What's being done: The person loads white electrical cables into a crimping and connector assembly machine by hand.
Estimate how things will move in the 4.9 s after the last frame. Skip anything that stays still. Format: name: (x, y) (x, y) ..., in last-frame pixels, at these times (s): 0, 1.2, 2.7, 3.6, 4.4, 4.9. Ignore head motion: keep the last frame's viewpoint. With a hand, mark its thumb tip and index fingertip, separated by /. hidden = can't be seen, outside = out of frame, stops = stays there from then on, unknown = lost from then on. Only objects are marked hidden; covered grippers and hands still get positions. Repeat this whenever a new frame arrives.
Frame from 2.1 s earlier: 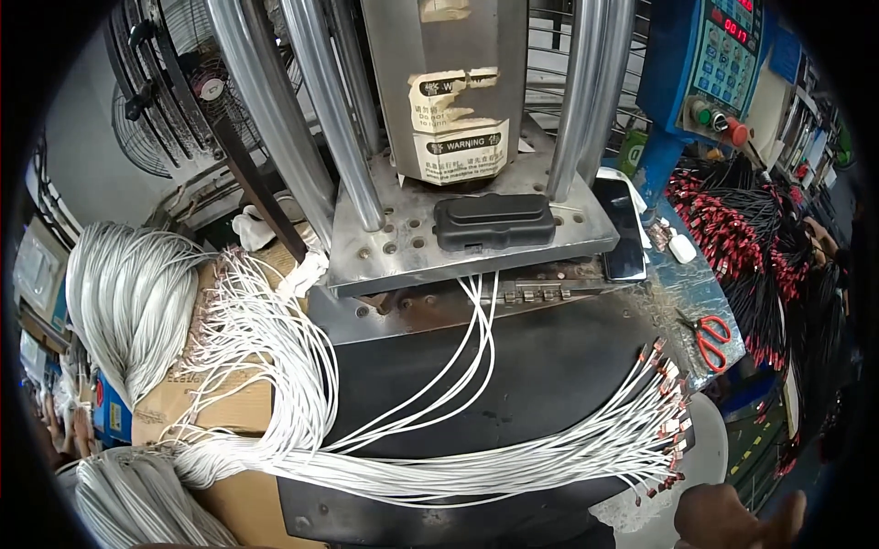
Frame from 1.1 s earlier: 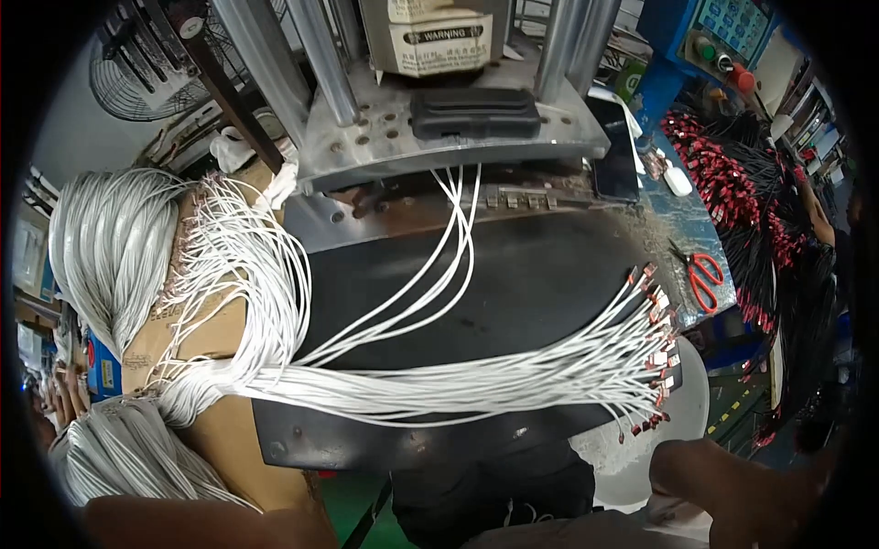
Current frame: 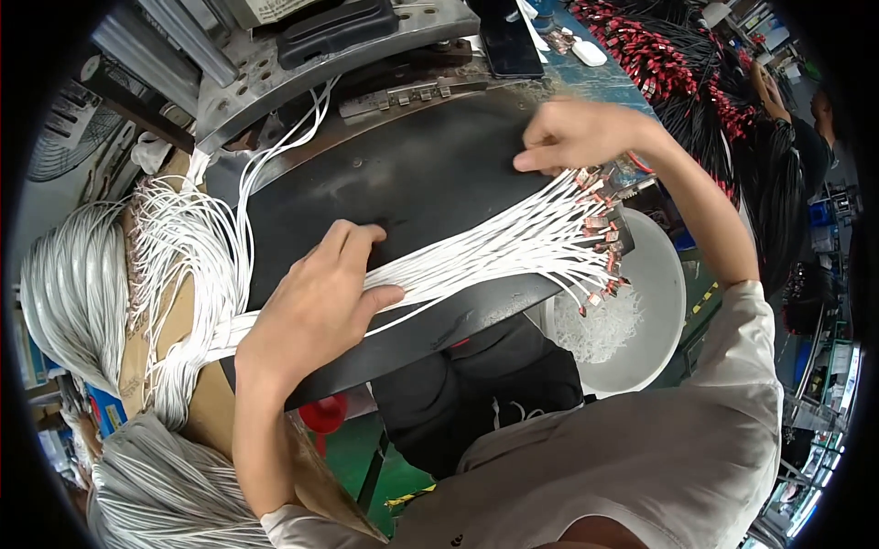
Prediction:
metal connector jig bar: (412, 95) (412, 95) (404, 133) (434, 124) (437, 144) (437, 144)
bunch of four white cables: (250, 178) (250, 178) (250, 178) (250, 178) (264, 170) (257, 216)
bunch of four white cables: hidden (486, 144) (449, 267) (460, 256) (476, 230) (476, 230)
left hand: (382, 276)/(370, 260) (420, 173)/(411, 199) (439, 180)/(437, 177) (438, 186)/(442, 189) (351, 91)/(350, 59) (209, 216)/(214, 211)
right hand: (538, 171)/(562, 163) (591, 113)/(595, 120) (424, 134)/(423, 152) (452, 151)/(446, 132) (371, 22)/(363, 16) (469, 69)/(464, 55)

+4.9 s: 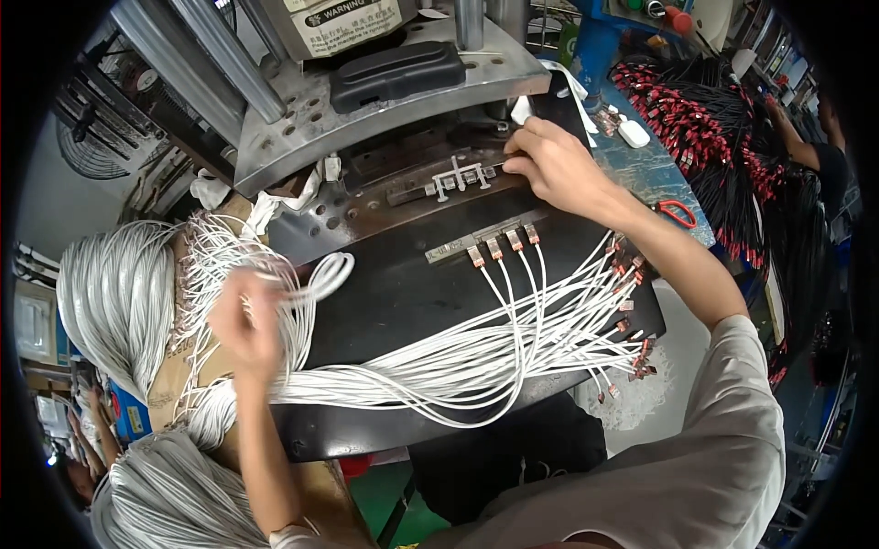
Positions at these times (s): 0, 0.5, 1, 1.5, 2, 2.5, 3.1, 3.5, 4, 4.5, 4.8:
metal connector jig bar: (483, 236) (483, 236) (418, 136) hidden hidden hidden hidden hidden hidden hidden hidden
bunch of four white cables: (522, 316) (522, 316) (452, 205) (423, 238) (432, 244) (432, 232) (433, 237) (425, 236) stops
clear plastic sprue: (460, 176) (663, 309) hidden hidden hidden hidden hidden hidden hidden hidden hidden
left hand: (268, 285)/(272, 280) (481, 352)/(458, 311) (504, 241)/(471, 234) (419, 168)/(403, 169) (315, 203)/(313, 187) (343, 183)/(338, 138) (355, 184)/(357, 131) (428, 512)/(458, 477) (449, 313)/(409, 264) (396, 159)/(349, 132) (394, 142)/(347, 124)
right hand: (512, 152)/(507, 137) (566, 211)/(556, 207) (445, 120)/(440, 115) (419, 96)/(414, 81) (373, 173)/(386, 162) (377, 169)/(392, 157) (377, 178)/(391, 167) (559, 482)/(548, 479) (529, 426)/(523, 405) (525, 442)/(514, 417) (524, 443)/(508, 419)

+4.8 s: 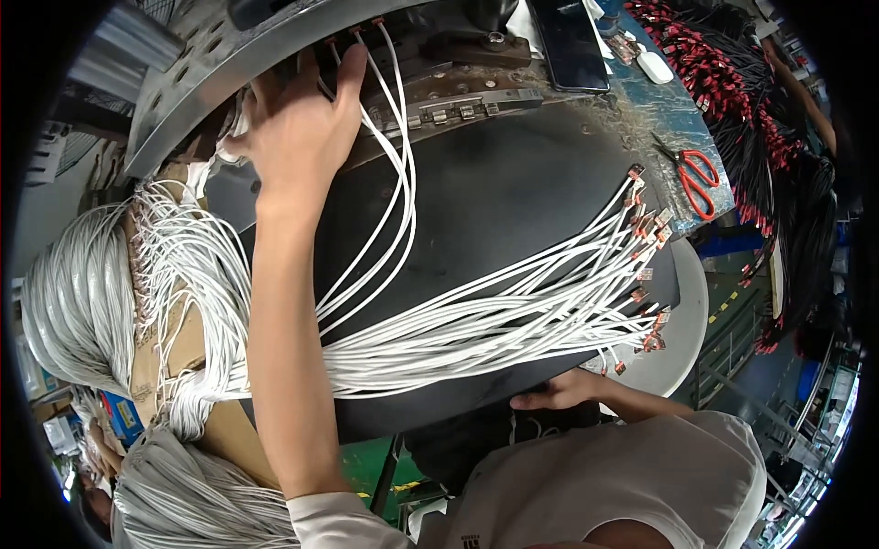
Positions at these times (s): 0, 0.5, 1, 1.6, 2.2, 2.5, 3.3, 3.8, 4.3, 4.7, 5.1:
metal connector jig bar: (456, 111) (456, 111) (456, 111) (456, 111) (456, 111) (456, 111) (456, 111) (456, 111) (456, 111) (455, 112) (470, 148)
bunch of four white cables: hidden hidden hidden hidden hidden hidden hidden (508, 228) (553, 199) (450, 322) (471, 323)
left hand: (363, 58)/(302, 42) (355, 62)/(303, 46) (352, 60)/(295, 65) (372, 442)/(388, 405) (368, 415)/(359, 397) (449, 469)/(455, 434) (417, 326)/(409, 308) (391, 281)/(384, 276) (486, 263)/(503, 277) (498, 213)/(510, 216) (478, 239)/(482, 216)
right hand: (517, 407)/(500, 378) (486, 132)/(464, 90) (388, 3)/outside (610, 351)/(578, 333) (597, 339)/(557, 317) (521, 479)/(500, 469) (543, 269)/(547, 237) (624, 222)/(610, 205) (670, 139)/(642, 152) (487, 133)/(483, 104) (485, 164)/(495, 129)

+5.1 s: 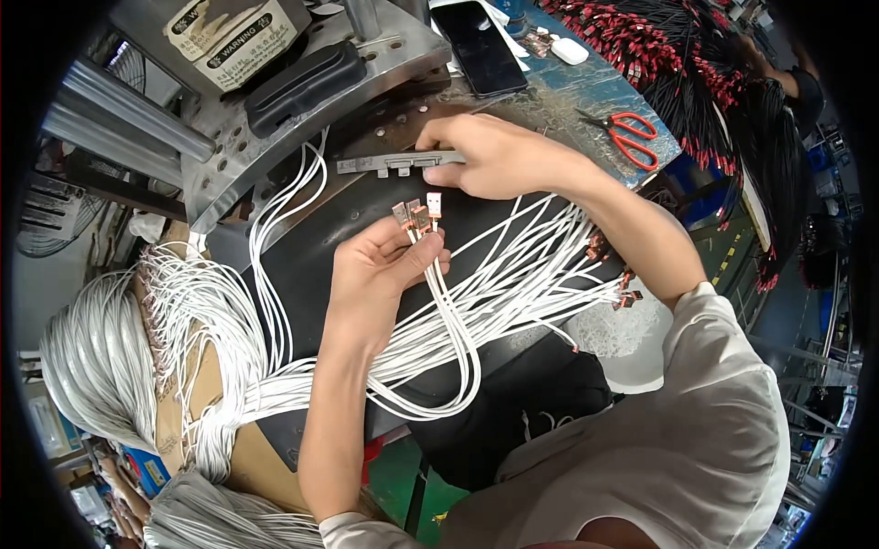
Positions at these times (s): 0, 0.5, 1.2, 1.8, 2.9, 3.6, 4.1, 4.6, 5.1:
metal connector jig bar: hidden hidden hidden hidden (344, 99) (368, 158) (331, 153) (373, 134) (373, 134)
metal connector jig bar: (415, 162) (394, 166) (401, 187) (421, 192) (416, 188) (416, 188) (416, 188) (416, 188) (406, 189)
bunch of four white cables: (261, 226) (261, 226) (261, 226) (261, 226) (255, 231) (217, 272) (203, 224) hidden hidden
bunch of four white cables: (450, 313) (453, 312) (461, 302) (479, 304) (479, 266) (479, 266) (479, 266) (479, 266) (461, 245)
clear plastic sprue: hidden hidden hidden hidden hidden (366, 153) (326, 153) (405, 139) hidden
left hand: (434, 233)/(436, 215) (436, 225)/(436, 223) (420, 220)/(427, 223) (436, 241)/(437, 234) (351, 145)/(335, 123) (166, 308)/(179, 306) (305, 209)/(289, 190) (320, 295)/(289, 274) (538, 251)/(471, 235)
right hand: (433, 173)/(437, 143) (415, 169)/(413, 188) (421, 190)/(417, 198) (444, 216)/(431, 190) (372, 71)/(371, 64) (418, 121)/(422, 100) (388, 128)/(400, 109) (412, 132)/(402, 119) (465, 157)/(448, 153)

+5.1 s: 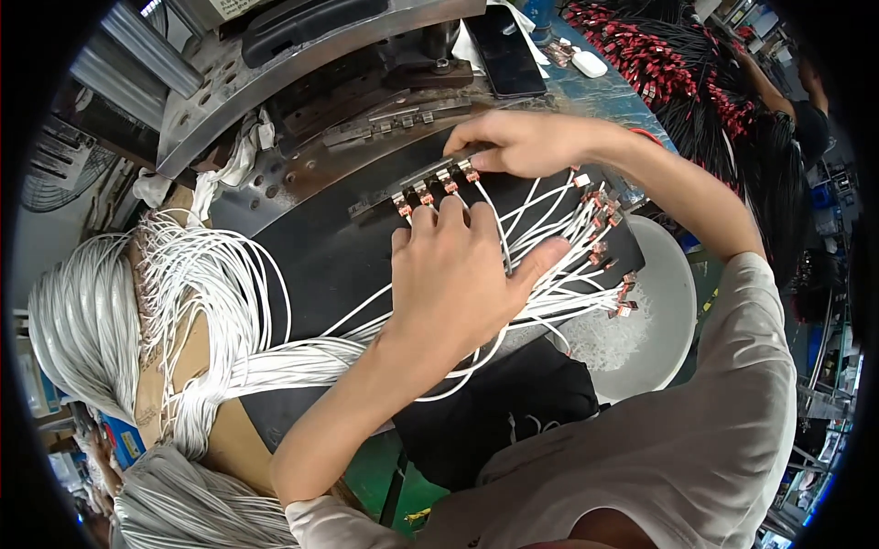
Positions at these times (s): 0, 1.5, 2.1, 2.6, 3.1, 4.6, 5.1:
bunch of four white cables: (467, 240) (266, 197) stops
bunch of four white cables: hidden hidden hidden hidden hidden (448, 182) (514, 250)
left hand: (543, 252)/(479, 230) (393, 442)/(412, 412) (374, 417)/(362, 404) (476, 438)/(478, 404) (348, 307)/(352, 262) (351, 246)/(349, 241) (570, 186)/(574, 201)
right hand: (479, 155)/(462, 150) (566, 346)/(555, 348) (573, 336)/(554, 326) (522, 463)/(482, 437) (555, 295)/(502, 221) (564, 130)/(556, 136) (578, 158)/(568, 157)

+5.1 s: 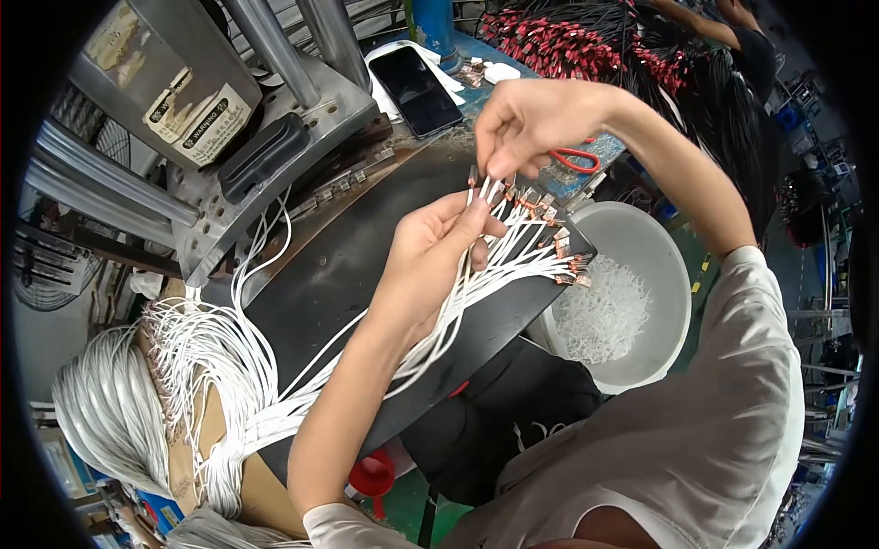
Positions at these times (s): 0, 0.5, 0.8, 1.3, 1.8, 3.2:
metal connector jig bar: (341, 184) (338, 183) (372, 212) (358, 208) (359, 227) (382, 214)
bunch of four white cables: (460, 274) (411, 337) (427, 335) (422, 329) (423, 328) (432, 290)
left hand: (488, 204)/(500, 215) (392, 255)/(401, 243) (398, 261)/(399, 256) (405, 255)/(401, 250) (388, 249)/(379, 248) (310, 207)/(293, 186)
right hand: (494, 174)/(491, 174) (372, 188)/(365, 148) (390, 222)/(389, 199) (373, 205)/(379, 222) (378, 228)/(381, 232) (310, 128)/(301, 115)

